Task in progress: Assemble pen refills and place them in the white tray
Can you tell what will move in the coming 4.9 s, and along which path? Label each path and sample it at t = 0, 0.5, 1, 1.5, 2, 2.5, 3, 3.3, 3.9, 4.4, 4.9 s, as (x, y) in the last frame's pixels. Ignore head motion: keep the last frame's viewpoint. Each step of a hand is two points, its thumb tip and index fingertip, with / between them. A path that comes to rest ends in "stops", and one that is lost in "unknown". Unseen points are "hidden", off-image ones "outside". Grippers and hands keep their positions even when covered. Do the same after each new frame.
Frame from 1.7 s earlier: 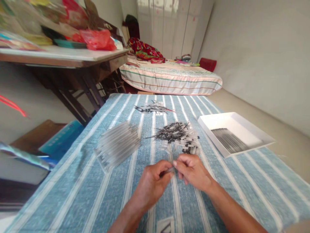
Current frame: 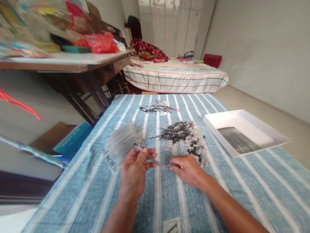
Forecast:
clear pen barrel: (148, 156) (153, 158) (157, 160) (155, 158) (204, 151) (242, 132) (245, 136) hidden hidden hidden hidden
clear pen barrel: hidden hidden hidden hidden hidden hidden hidden hidden hidden (152, 161) (161, 160)
left hand: (150, 149)/(146, 151) (151, 151)/(150, 152) (154, 151)/(153, 154) (156, 150)/(154, 152) (166, 151)/(160, 149) (168, 155)/(162, 153) (163, 152)/(160, 152) (134, 150)/(133, 149) (140, 156)/(139, 159) (156, 158)/(156, 160) (165, 161)/(167, 158)
right hand: (171, 168)/(172, 171) (170, 176)/(171, 177) (170, 174)/(173, 178) (168, 170)/(171, 177) (207, 143)/(206, 146) (248, 137)/(246, 138) (249, 136)/(249, 140) (233, 140)/(232, 141) (198, 150)/(201, 158) (187, 140)/(185, 139) (178, 145)/(177, 148)

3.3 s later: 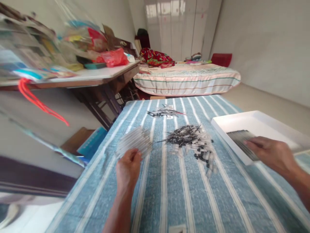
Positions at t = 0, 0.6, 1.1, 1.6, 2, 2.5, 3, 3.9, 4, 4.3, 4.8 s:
clear pen barrel: hidden hidden (159, 164) (167, 164) (168, 166) (166, 170) (163, 169) (170, 170) (170, 170) (174, 173) (178, 174)
small black pen plug: hidden hidden hidden hidden hidden hidden hidden (207, 162) (207, 162) (200, 166) (185, 166)
left hand: (142, 153)/(141, 152) (148, 159)/(147, 162) (162, 161)/(162, 163) (170, 164)/(173, 161) (172, 166)/(173, 162) (172, 167)/(173, 163) (168, 164)/(169, 160) (173, 166)/(176, 157) (174, 167)/(177, 158) (178, 172)/(182, 161) (182, 177)/(186, 166)
right hand: (245, 144)/(245, 145) (205, 154)/(209, 163) (194, 143)/(192, 143) (184, 149)/(183, 152) (181, 152)/(183, 155) (174, 158)/(176, 159) (204, 146)/(199, 145) (211, 164)/(211, 168) (211, 164)/(211, 167) (200, 168)/(203, 167) (188, 169)/(189, 166)

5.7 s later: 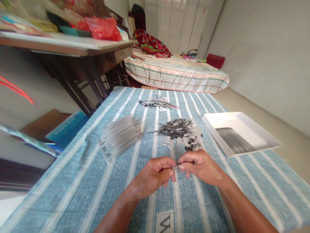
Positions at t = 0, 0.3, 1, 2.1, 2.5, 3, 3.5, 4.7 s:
clear pen barrel: (170, 169) (170, 169) (170, 168) (170, 169) (169, 165) (165, 156) (160, 153) (162, 157)
small black pen plug: (178, 164) (179, 164) (178, 165) hidden hidden (172, 145) (150, 137) (144, 142)
clear pen cap: hidden hidden hidden hidden hidden (201, 155) (192, 164) (179, 169)
left hand: (173, 174)/(179, 171) (174, 173)/(178, 172) (174, 173)/(178, 172) (175, 173)/(179, 173) (173, 169)/(175, 173) (171, 161)/(168, 163) (165, 152)/(162, 152) (162, 151)/(159, 152)
right hand: (179, 167)/(181, 171) (179, 163)/(182, 170) (178, 164)/(182, 170) (177, 163)/(184, 172) (177, 157)/(184, 168) (201, 154)/(205, 161) (192, 165)/(195, 169) (179, 172)/(183, 171)

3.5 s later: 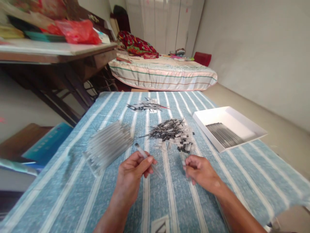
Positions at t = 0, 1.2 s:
small black pen plug: (137, 145) (130, 151)
clear pen cap: (185, 166) (170, 174)
right hand: (184, 167)/(187, 170) (170, 177)/(174, 176)

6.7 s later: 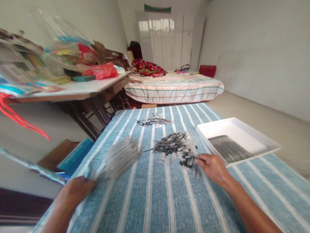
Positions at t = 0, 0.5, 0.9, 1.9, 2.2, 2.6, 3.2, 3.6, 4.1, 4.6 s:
clear pen barrel: hidden (124, 176) (161, 176) (161, 174) (162, 176) (163, 177) (166, 185) (163, 181) (163, 184) (164, 185)
thin ink refill: hidden hidden hidden (185, 150) (184, 153) (184, 154) (180, 161) hidden hidden hidden
right hand: (198, 160)/(198, 166) (193, 149)/(191, 150) (191, 146)/(191, 149) (200, 140)/(198, 144) (195, 142)/(192, 146) (196, 142)/(193, 146) (187, 147)/(186, 154) (183, 157)/(182, 161) (188, 161)/(189, 165) (185, 163)/(186, 165)

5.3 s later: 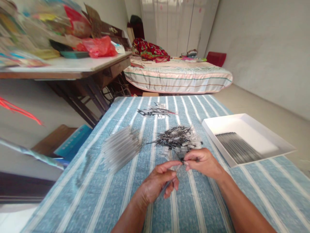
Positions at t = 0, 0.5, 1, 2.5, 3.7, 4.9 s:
clear pen barrel: (170, 181) (170, 182) (171, 181) (171, 182) (174, 179) (167, 170)
left hand: (176, 174)/(181, 162) (177, 174)/(181, 163) (177, 175)/(181, 166) (180, 176)/(181, 179) (180, 175)/(181, 178) (169, 159)/(167, 165)
right hand: (185, 163)/(185, 165) (184, 164)/(184, 165) (182, 165)/(183, 166) (179, 163)/(187, 173) (180, 162)/(188, 171) (191, 165)/(192, 165)

